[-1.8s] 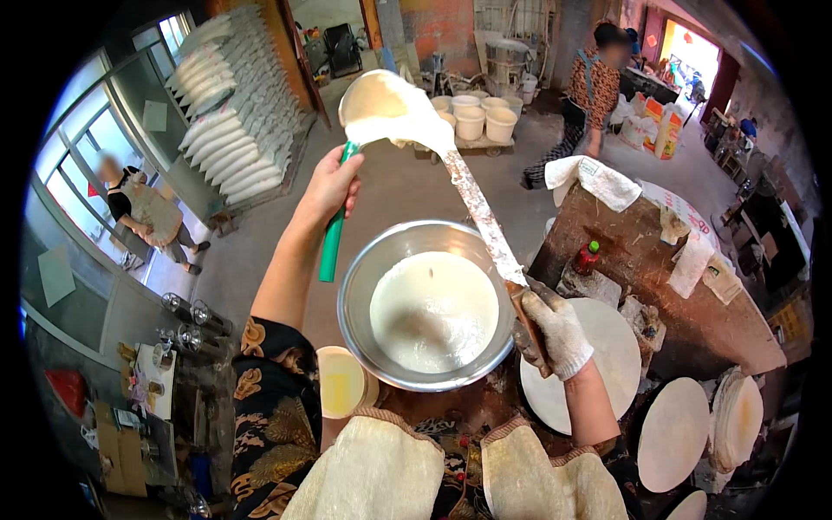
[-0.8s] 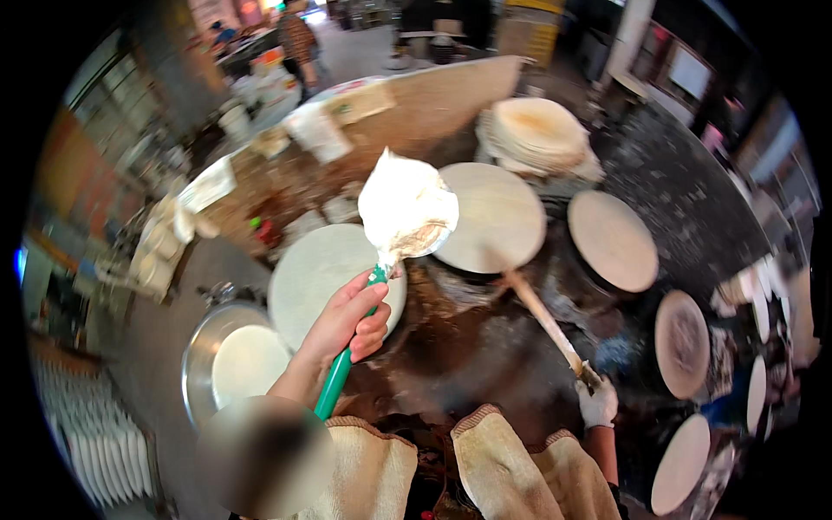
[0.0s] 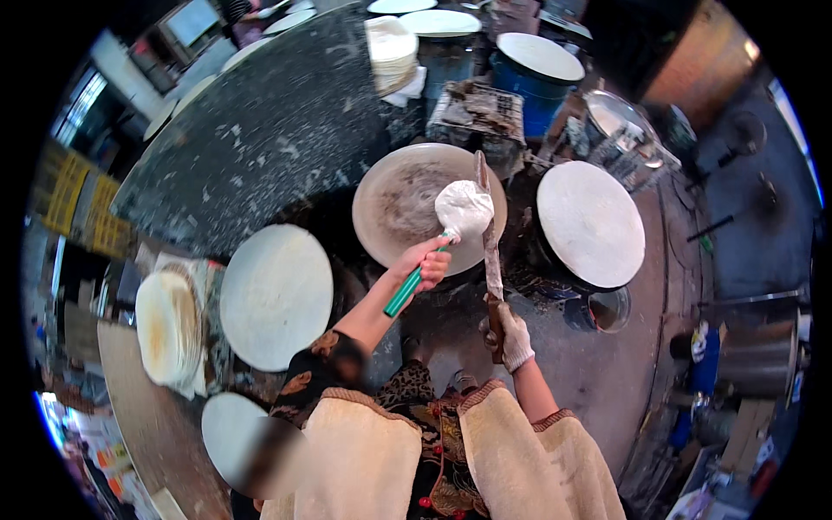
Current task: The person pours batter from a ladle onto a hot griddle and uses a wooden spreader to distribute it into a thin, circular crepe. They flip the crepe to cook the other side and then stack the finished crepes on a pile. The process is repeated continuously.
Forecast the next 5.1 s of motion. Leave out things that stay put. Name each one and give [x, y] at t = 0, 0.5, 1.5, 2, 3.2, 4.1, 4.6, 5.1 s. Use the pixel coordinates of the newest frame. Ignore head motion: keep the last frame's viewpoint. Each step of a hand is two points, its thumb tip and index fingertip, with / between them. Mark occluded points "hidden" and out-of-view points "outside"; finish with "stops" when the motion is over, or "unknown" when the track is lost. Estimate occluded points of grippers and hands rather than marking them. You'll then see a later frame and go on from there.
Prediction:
metal ladle with green handle: [455, 229] [460, 178] [395, 171] [362, 186] [356, 253] [418, 311] [266, 300] [278, 307]
long flat wooden spreader: [491, 257] [499, 258] [443, 203] [434, 201] [408, 215] [408, 226] [429, 238] [459, 244]
left hand: [445, 238]/[434, 253] [448, 193]/[450, 184] [378, 197]/[386, 170] [351, 221]/[353, 190] [363, 284]/[348, 265] [406, 341]/[397, 317] [288, 312]/[291, 314] [285, 321]/[290, 313]
right hand: [502, 304]/[489, 304] [491, 312]/[497, 306] [453, 250]/[452, 253] [469, 249]/[468, 253] [467, 232]/[462, 228] [470, 209]/[466, 209] [483, 205]/[479, 207] [509, 205]/[507, 206]

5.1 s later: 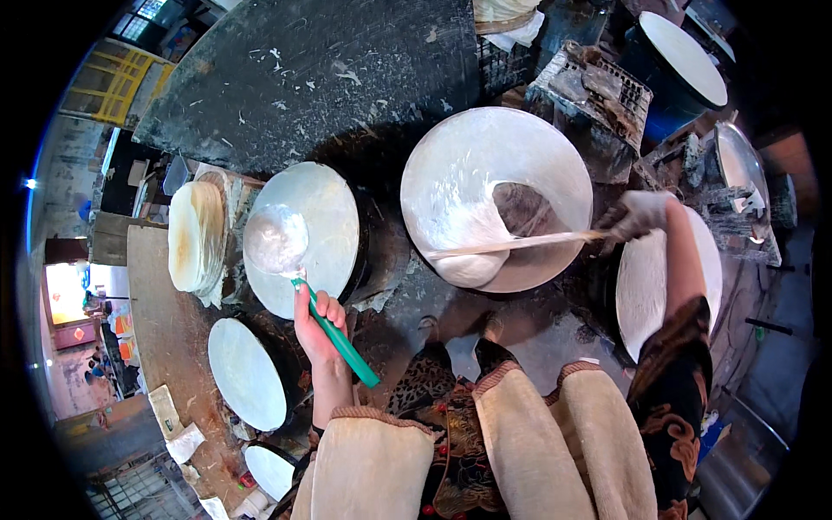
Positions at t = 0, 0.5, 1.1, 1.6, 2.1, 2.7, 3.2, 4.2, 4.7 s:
metal ladle with green handle: [291, 270] [284, 251] [272, 273] [310, 260] [333, 257] [365, 253] [418, 270] [461, 194] [438, 198]
long flat wooden spreader: [523, 243] [436, 234] [447, 227] [485, 236] [540, 226] [551, 205] [578, 232] [499, 202] [534, 214]
left hand: [296, 288]/[303, 279] [281, 272]/[296, 252] [272, 297]/[284, 273] [308, 285]/[324, 258] [328, 283]/[348, 261] [357, 284]/[379, 262] [409, 288]/[421, 287] [470, 204]/[471, 210] [440, 210]/[453, 216]
right hand: [596, 226]/[593, 222] [457, 309]/[468, 303] [477, 296]/[489, 290] [513, 300]/[522, 298] [556, 301]/[565, 297] [553, 282]/[569, 266] [537, 290]/[544, 275] [499, 282]/[503, 268] [534, 280]/[537, 264]

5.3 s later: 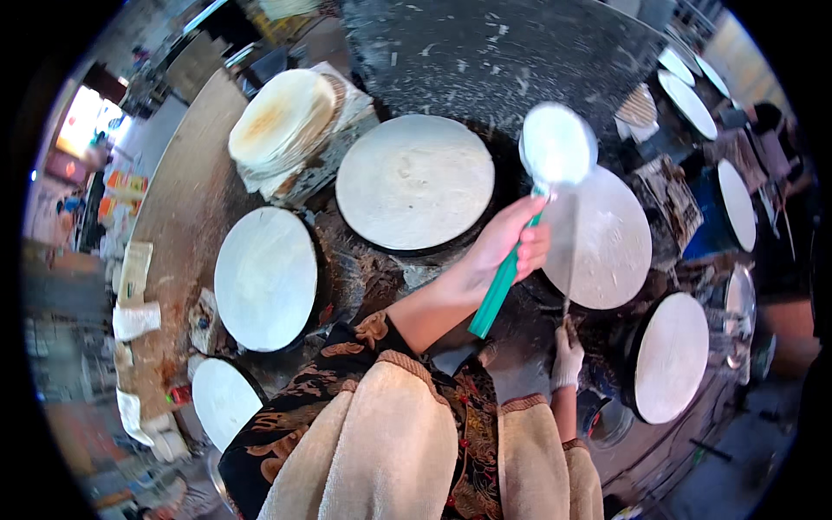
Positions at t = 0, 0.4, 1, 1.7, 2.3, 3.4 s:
metal ladle with green handle: [546, 182] [410, 272] [345, 311] [404, 199] [357, 215] [347, 271]
long flat wooden spreader: [571, 266] [476, 244] [463, 223] [454, 211] [466, 185] [473, 190]
left hand: [541, 202]/[546, 219] [414, 289]/[423, 293] [349, 328]/[357, 323] [415, 204]/[414, 211] [366, 221]/[366, 256] [351, 277]/[354, 285]
right hand: [570, 330]/[573, 320] [497, 293]/[494, 279] [514, 295]/[513, 272] [481, 273]/[480, 265] [494, 258]/[492, 244] [515, 246]/[511, 238]

